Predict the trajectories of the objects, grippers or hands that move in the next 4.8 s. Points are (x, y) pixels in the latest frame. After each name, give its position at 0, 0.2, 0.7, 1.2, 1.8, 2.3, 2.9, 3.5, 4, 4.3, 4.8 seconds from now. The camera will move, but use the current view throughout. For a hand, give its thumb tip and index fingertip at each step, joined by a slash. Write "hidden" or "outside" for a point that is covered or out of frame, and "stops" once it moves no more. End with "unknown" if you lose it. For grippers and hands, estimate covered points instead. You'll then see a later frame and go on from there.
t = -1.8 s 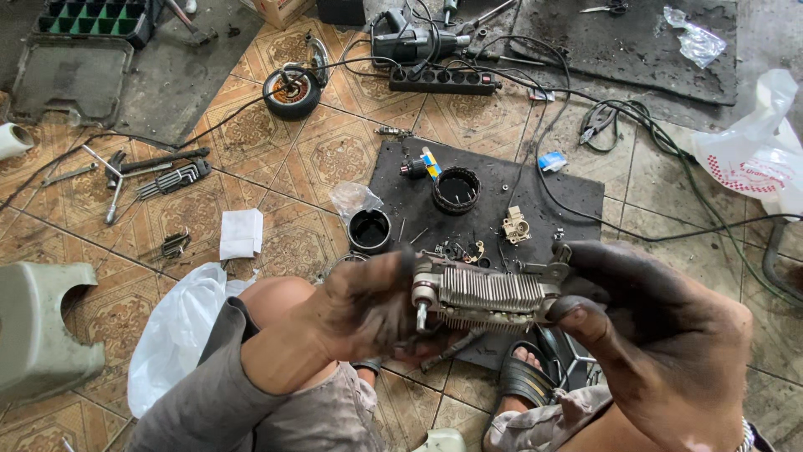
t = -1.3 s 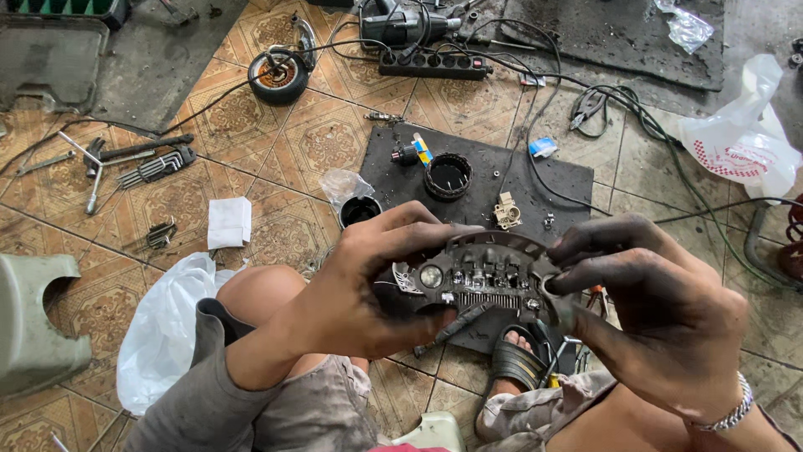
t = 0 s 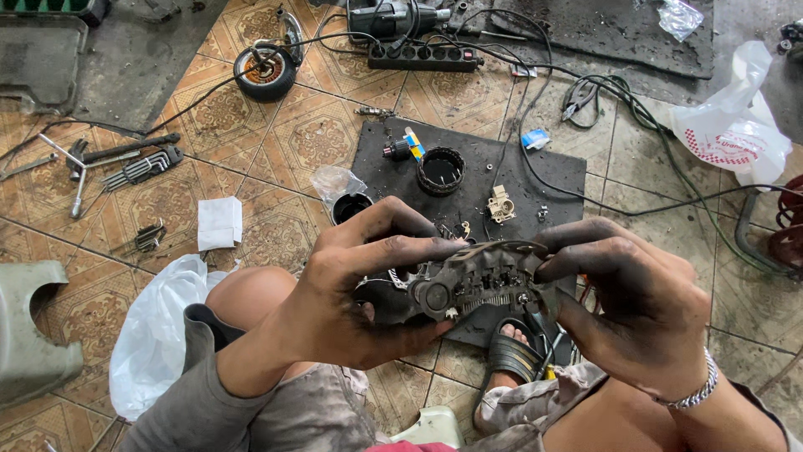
finned metal alternator rectifier: (484, 280) (487, 279) (486, 258) (484, 245) (447, 221) (433, 220) (439, 229) (464, 261) (474, 279) (472, 280) (473, 288)
thin metal tweezers: hidden hidden hidden hidden hidden (635, 256) (618, 314) (548, 313) (528, 315) stops
left hand: (450, 328)/(460, 249) (455, 335)/(459, 251) (462, 307)/(460, 239) (480, 287)/(471, 231) (436, 258)/(431, 201) (427, 259)/(411, 203) (432, 273)/(416, 214) (456, 308)/(446, 245) (465, 320)/(457, 269) (463, 320)/(456, 270) (456, 329)/(452, 278)
right hand: (538, 298)/(547, 281) (539, 293)/(546, 279) (539, 281)/(551, 266) (540, 276)/(535, 252) (472, 290)/(473, 280) (628, 273)/(589, 278) (658, 308)/(592, 335) (544, 328)/(551, 323) (518, 329)/(523, 329) (514, 325)/(525, 323) (510, 335)/(516, 319)

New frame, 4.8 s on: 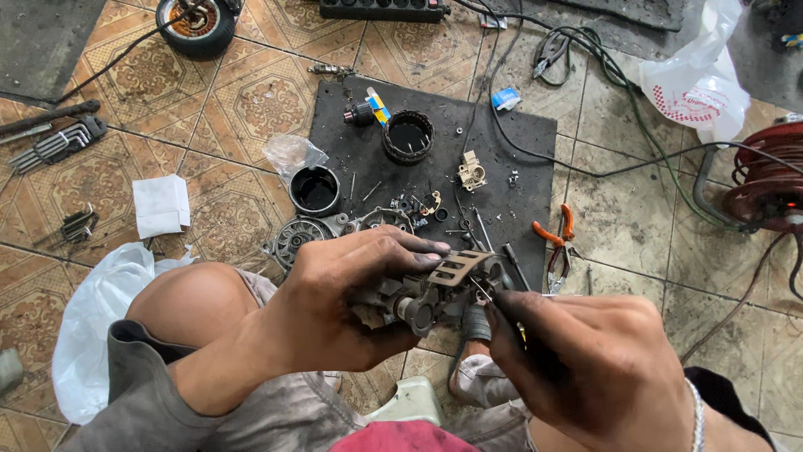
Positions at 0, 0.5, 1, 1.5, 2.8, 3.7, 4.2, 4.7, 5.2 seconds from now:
finned metal alternator rectifier: (449, 289) (456, 299) (461, 295) (454, 300) (459, 308) (461, 297) (455, 312) (451, 304) (434, 330)
thin metal tweezers: (507, 316) (508, 309) (521, 329) (515, 331) (503, 340) (498, 333) (499, 312) (533, 351) (551, 337)
left hand: (431, 337)/(424, 279) (438, 340)/(448, 286) (447, 349)/(437, 280) (444, 356)/(435, 283) (443, 367)/(438, 295) (445, 358)/(423, 286) (429, 350)/(450, 296) (428, 346)/(439, 274) (385, 342)/(448, 261)
right hand: (491, 336)/(497, 318) (513, 326)/(565, 361) (521, 350)/(528, 352) (499, 353)/(510, 336) (492, 375)/(507, 347) (487, 373)/(505, 350) (496, 340)/(531, 374) (539, 376)/(529, 365) (585, 363)/(567, 339)

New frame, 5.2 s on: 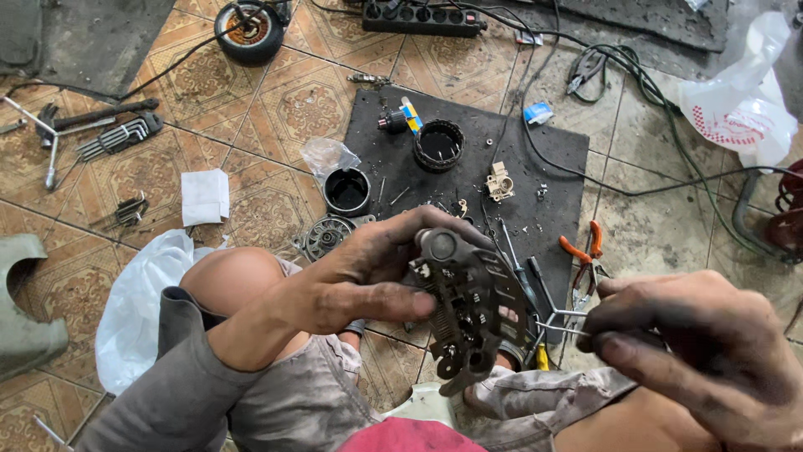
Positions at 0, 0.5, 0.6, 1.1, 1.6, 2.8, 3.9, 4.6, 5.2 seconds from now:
finned metal alternator rectifier: (467, 308) (467, 349) (464, 357) (463, 363) (458, 367) (460, 368) (463, 320) (482, 306) (490, 300)
thin metal tweezers: (577, 333) (533, 328) hidden hidden hidden hidden (554, 310) (531, 363) (536, 358)
left hand: (424, 311)/(483, 248) (425, 354)/(502, 295) (426, 366)/(507, 305) (420, 385)/(521, 307) (419, 405)/(493, 338) (411, 399)/(483, 331) (423, 374)/(465, 278) (447, 355)/(460, 267) (463, 352)/(462, 265)
right hand: (610, 359)/(593, 335) (539, 360)/(539, 365) (530, 372)/(530, 374) (536, 370)/(525, 375) (521, 371)/(537, 378) (529, 363)/(532, 373) (559, 315)/(548, 314) (532, 356)/(555, 368) (516, 344)/(534, 346)

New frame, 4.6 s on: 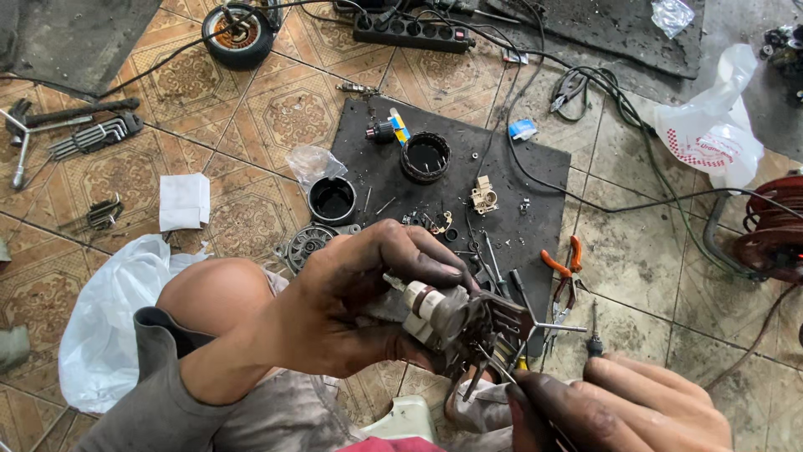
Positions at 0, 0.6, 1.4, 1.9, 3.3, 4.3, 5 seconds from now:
finned metal alternator rectifier: (464, 326) (473, 319) (472, 334) (475, 319) (461, 323) (450, 271) (435, 284)
thin metal tweezers: (512, 382) (516, 377) (537, 384) (514, 382) (555, 389) (554, 364) (541, 369)
left hand: (428, 376)/(443, 286) (445, 371)/(445, 283) (438, 375)/(467, 294) (436, 364)/(447, 280) (415, 367)/(434, 276) (436, 340)/(389, 224) (446, 377)/(361, 225)
right hand: (512, 374)/(535, 387) (497, 363)/(515, 365) (504, 387)/(500, 394) (509, 373)/(515, 377) (558, 396)/(566, 384) (552, 359)/(566, 354) (541, 369)/(561, 362)

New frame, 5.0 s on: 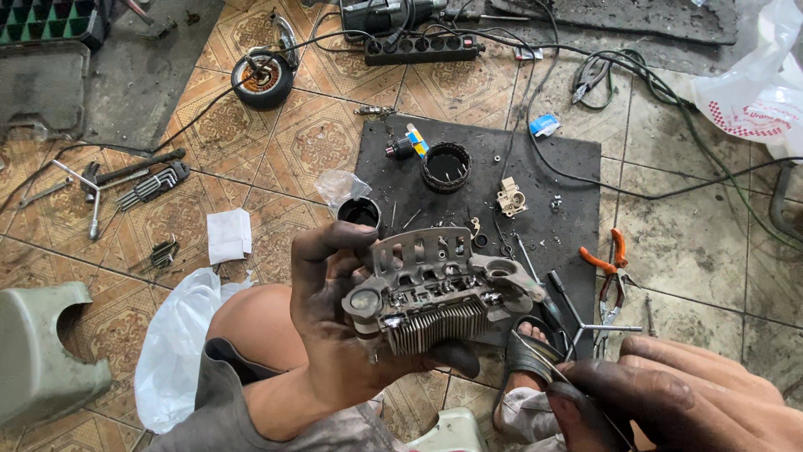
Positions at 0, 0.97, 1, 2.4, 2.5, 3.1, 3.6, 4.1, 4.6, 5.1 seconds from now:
finned metal alternator rectifier: (434, 296) (435, 273) (435, 273) (429, 268) (449, 265) (477, 239) (453, 207) (379, 209) (365, 220) (389, 227)
thin metal tweezers: (560, 374) (560, 364) (561, 364) (669, 298) (580, 301) hidden hidden hidden hidden hidden
blue-handled soldering iron: (651, 323) (651, 323) (651, 323) (651, 323) (651, 323) (663, 341) (650, 331) (687, 253) (515, 356) (533, 339)
left hand: (450, 387)/(362, 246) (450, 331)/(363, 237) (452, 327)/(363, 239) (448, 295)/(412, 246) (467, 293)/(436, 241) (447, 215)/(466, 207) (417, 200)/(457, 157) (335, 233)/(365, 153) (326, 228)/(358, 173) (359, 242)/(381, 177)
right hand: (561, 374)/(579, 366) (561, 371)/(568, 357) (558, 369)/(566, 358) (639, 293)/(632, 299) (563, 298)/(565, 303) (624, 349)/(653, 354) (647, 354)/(657, 360) (715, 289)/(723, 265) (570, 365)/(582, 335) (573, 363)/(591, 326)

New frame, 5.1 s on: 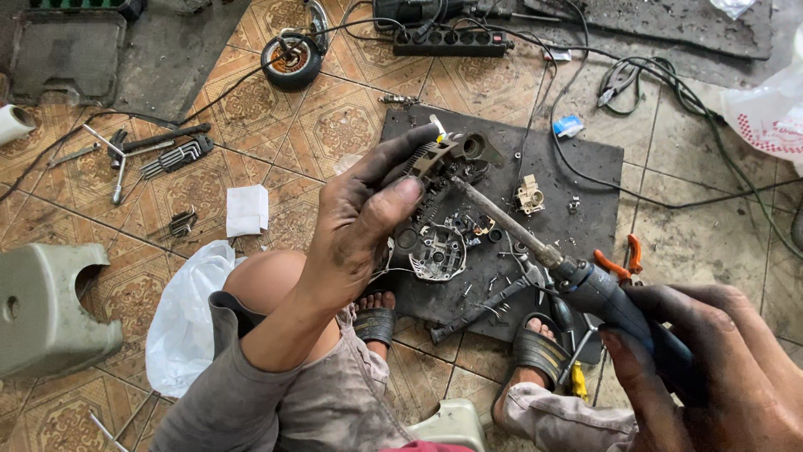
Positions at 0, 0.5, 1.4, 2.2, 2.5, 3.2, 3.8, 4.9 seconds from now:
finned metal alternator rectifier: (439, 182) (447, 188) (460, 184) (464, 175) (467, 180) stops
blue-handled soldering iron: (587, 286) (587, 291) (584, 296) (581, 304) (584, 305) (591, 302) stops
left hand: (413, 190)/(432, 135) (425, 191)/(445, 143) (434, 191)/(455, 143) (436, 206)/(453, 134) (440, 205)/(458, 134) (438, 197)/(458, 141) stops
right hand: (610, 331)/(632, 294) (608, 329)/(634, 305) (607, 343)/(637, 309) (609, 359)/(639, 324) (615, 349)/(649, 327) (631, 346)/(644, 331) (631, 350)/(636, 332) (620, 354)/(667, 332)

